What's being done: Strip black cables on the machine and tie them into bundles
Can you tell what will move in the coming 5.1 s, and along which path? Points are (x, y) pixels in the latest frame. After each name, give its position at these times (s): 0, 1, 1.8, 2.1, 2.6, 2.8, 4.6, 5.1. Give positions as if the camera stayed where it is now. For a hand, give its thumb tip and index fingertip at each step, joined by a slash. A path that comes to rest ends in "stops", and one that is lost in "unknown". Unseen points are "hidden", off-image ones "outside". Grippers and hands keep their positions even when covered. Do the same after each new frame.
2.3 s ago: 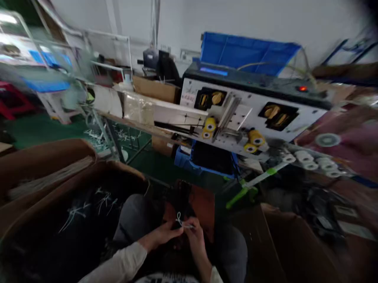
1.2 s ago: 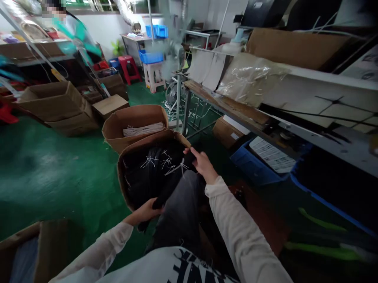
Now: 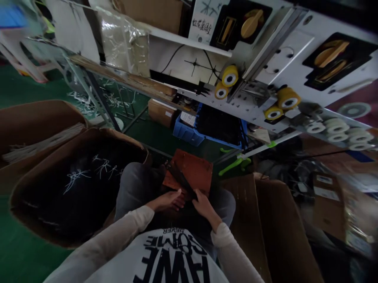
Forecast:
loose bundle of black cables: (184, 184) (170, 180) (164, 181) (161, 179) (146, 184) (144, 182) (140, 186) (143, 190)
left hand: (181, 189)/(184, 199) (154, 151)/(158, 157) (162, 149)/(168, 154) (167, 154)/(167, 160) (143, 156)/(143, 168) (143, 158)/(143, 169) stops
right hand: (195, 200)/(191, 193) (182, 189)/(178, 187) (184, 175)/(180, 173) (169, 176)/(168, 174) (189, 92)/(188, 96) (185, 77)/(189, 88) (201, 88)/(196, 88) unknown

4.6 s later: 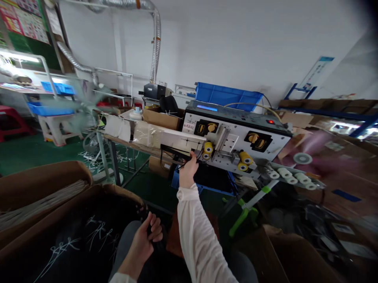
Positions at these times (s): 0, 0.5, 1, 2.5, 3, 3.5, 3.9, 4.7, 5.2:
loose bundle of black cables: (154, 240) (156, 245) (174, 240) (170, 236) (152, 240) (130, 245) (165, 244) (166, 246) (172, 247)
handful of cut black cables: (177, 154) hidden hidden (197, 241) (203, 242) (202, 233) (185, 232) (186, 231) (184, 240)
left hand: (153, 213)/(151, 226) (152, 212)/(151, 223) (176, 209)/(182, 210) (163, 200)/(163, 208) unknown

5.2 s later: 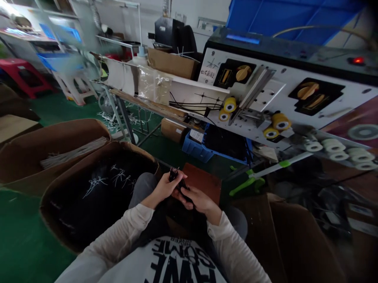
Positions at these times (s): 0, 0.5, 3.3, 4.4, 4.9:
loose bundle of black cables: (174, 197) (171, 195) (175, 191) (171, 204) (175, 201)
left hand: (184, 175)/(186, 176) (179, 174)/(179, 172) unknown
right hand: (181, 189)/(179, 195) (177, 179)/(175, 174) (185, 186)/(186, 198) (175, 170)/(168, 171) unknown

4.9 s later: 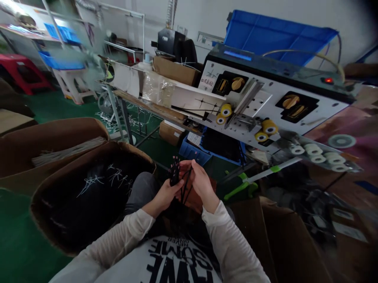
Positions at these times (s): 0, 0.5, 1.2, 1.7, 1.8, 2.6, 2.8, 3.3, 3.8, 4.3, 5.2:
loose bundle of black cables: (174, 197) (172, 188) (160, 179) (159, 179) (159, 180) (167, 174) (174, 176) (198, 152) (218, 125) (229, 133) (200, 129)
small handful of cut black cables: (189, 114) (189, 114) (189, 114) (189, 114) (187, 113) (183, 169) (187, 175) hidden hidden hidden hidden
left hand: (184, 181)/(182, 185) (179, 171)/(180, 173) (165, 169)/(168, 175) (165, 170)/(168, 176) (166, 171)/(169, 176) (175, 157)/(176, 164) (183, 153)/(181, 155) (225, 110)/(220, 124) unknown

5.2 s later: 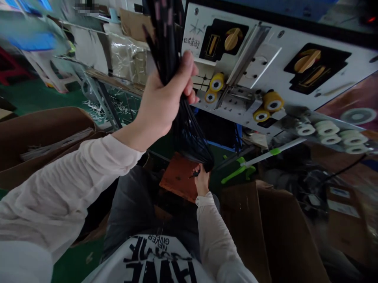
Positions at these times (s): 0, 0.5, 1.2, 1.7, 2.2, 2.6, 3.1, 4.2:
loose bundle of black cables: (183, 110) (140, 143) (162, 202) (165, 188) (164, 189) (165, 187) (146, 185) (151, 206)
left hand: (191, 56)/(198, 77) (118, 99)/(125, 113) (177, 200)/(179, 187) (178, 186)/(181, 185) (177, 186)/(179, 185) (176, 180)/(175, 183) (155, 167)/(156, 169) (161, 188)/(162, 190)
right hand: (199, 165)/(197, 169) (196, 172)/(195, 171) (185, 192)/(185, 195) (192, 167)/(191, 147) (184, 158)/(184, 152) (180, 163)/(177, 161) (190, 220)/(190, 216) (168, 223)/(172, 228)

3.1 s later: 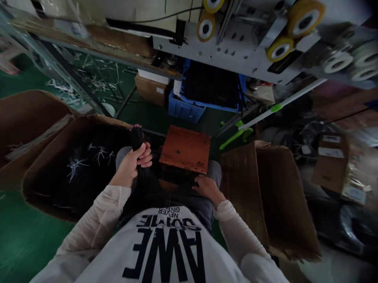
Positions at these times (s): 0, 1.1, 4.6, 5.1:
loose bundle of black cables: (142, 165) (153, 184) (126, 160) (109, 169)
left hand: (148, 145)/(149, 147) (159, 165)/(162, 167) (129, 155)/(132, 160) (110, 155)/(117, 157)
right hand: (194, 187)/(195, 183) (174, 195)/(179, 198) (149, 144)/(151, 145) (131, 131)/(129, 134)

